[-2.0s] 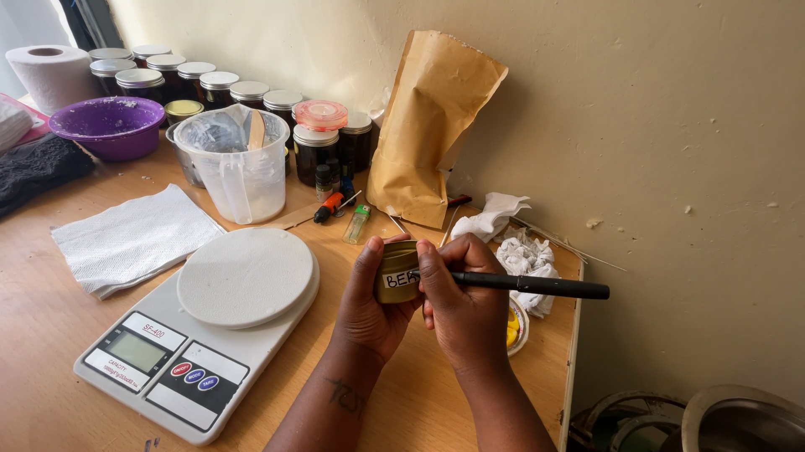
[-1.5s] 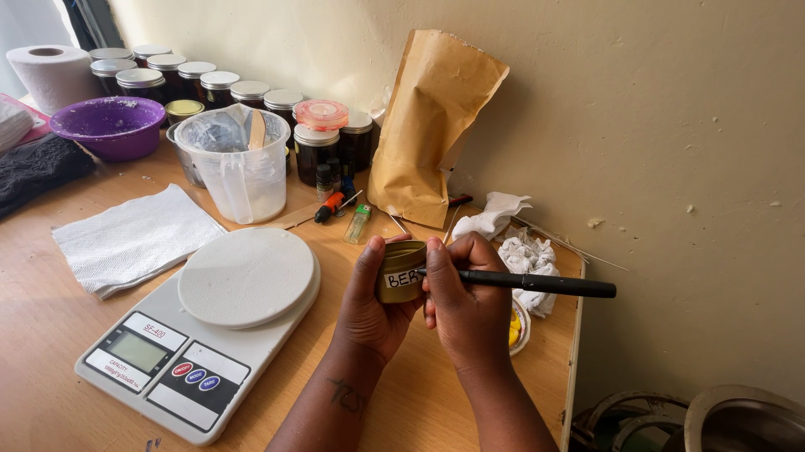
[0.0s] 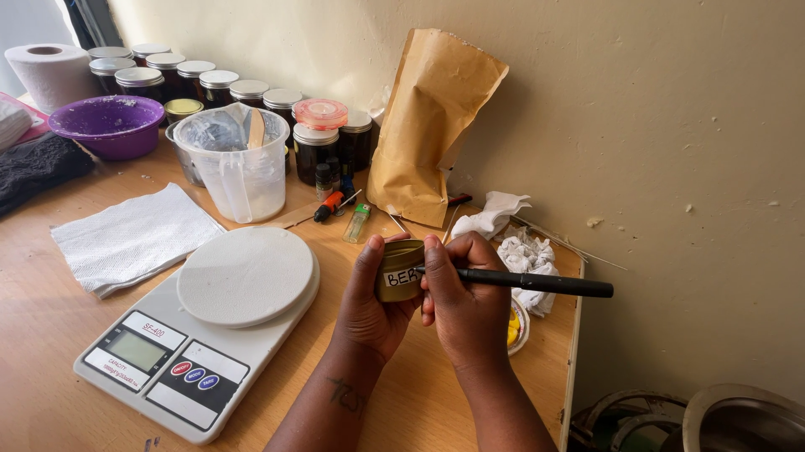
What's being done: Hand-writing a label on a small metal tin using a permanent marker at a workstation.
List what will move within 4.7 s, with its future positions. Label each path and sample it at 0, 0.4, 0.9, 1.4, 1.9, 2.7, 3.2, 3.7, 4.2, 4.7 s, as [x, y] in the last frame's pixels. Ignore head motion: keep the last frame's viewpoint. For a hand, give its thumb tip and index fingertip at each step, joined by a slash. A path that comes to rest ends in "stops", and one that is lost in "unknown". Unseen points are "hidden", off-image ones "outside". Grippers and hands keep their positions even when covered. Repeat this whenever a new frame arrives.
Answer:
black permanent marker: [514, 280] [515, 281] [513, 280] [515, 280] [514, 279] [514, 278] [513, 278] [528, 286] [532, 281] [527, 292]
left hand: [381, 244]/[413, 236] [381, 242]/[414, 237] [380, 243]/[415, 236] [380, 243]/[415, 236] [377, 242]/[412, 237] [375, 240]/[412, 239] [366, 241]/[413, 240] [362, 243]/[414, 241] [354, 239]/[435, 232] [363, 238]/[436, 246]
right hand: [433, 240]/[432, 267] [435, 242]/[433, 271] [426, 242]/[430, 271] [432, 241]/[431, 268] [430, 244]/[431, 272] [433, 242]/[442, 274] [433, 241]/[443, 273] [455, 242]/[457, 269] [464, 237]/[461, 254] [438, 243]/[446, 276]

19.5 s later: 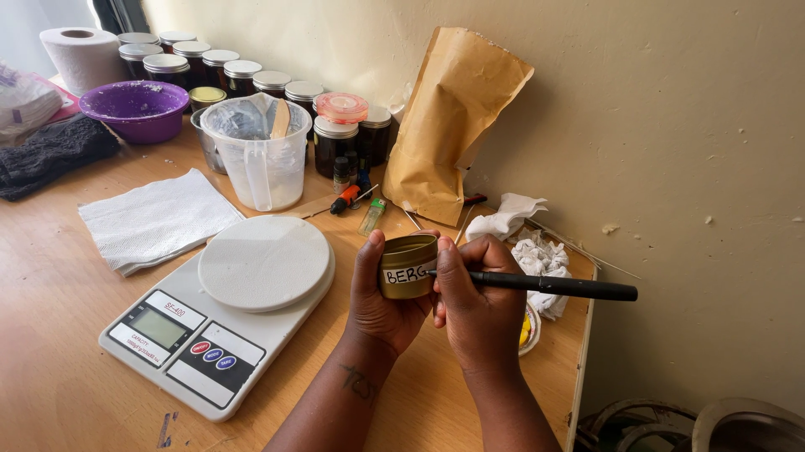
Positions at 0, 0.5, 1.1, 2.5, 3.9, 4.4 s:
right hand: [449, 242]/[446, 271] [447, 248]/[447, 277] [448, 243]/[446, 274] [448, 244]/[447, 273] [449, 245]/[447, 275] [461, 240]/[464, 270]

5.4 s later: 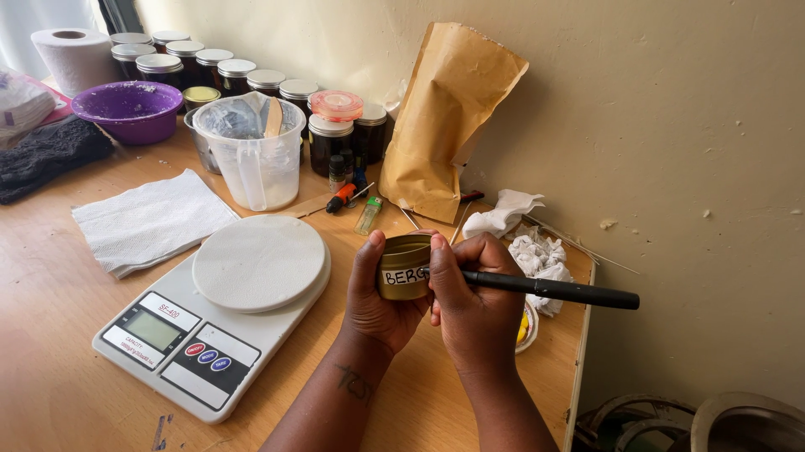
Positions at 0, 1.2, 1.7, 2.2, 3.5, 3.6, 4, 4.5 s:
left hand: [380, 238]/[436, 231] [380, 237]/[435, 233] [381, 235]/[437, 231] [382, 239]/[437, 233] [375, 234]/[438, 230] [373, 236]/[438, 234] [361, 233]/[433, 229] [364, 234]/[433, 235]
right hand: [441, 238]/[441, 269] [439, 240]/[439, 271] [446, 237]/[444, 267] [446, 239]/[443, 268] [454, 238]/[448, 269] [450, 237]/[447, 267] [459, 233]/[455, 264] [445, 238]/[453, 271]

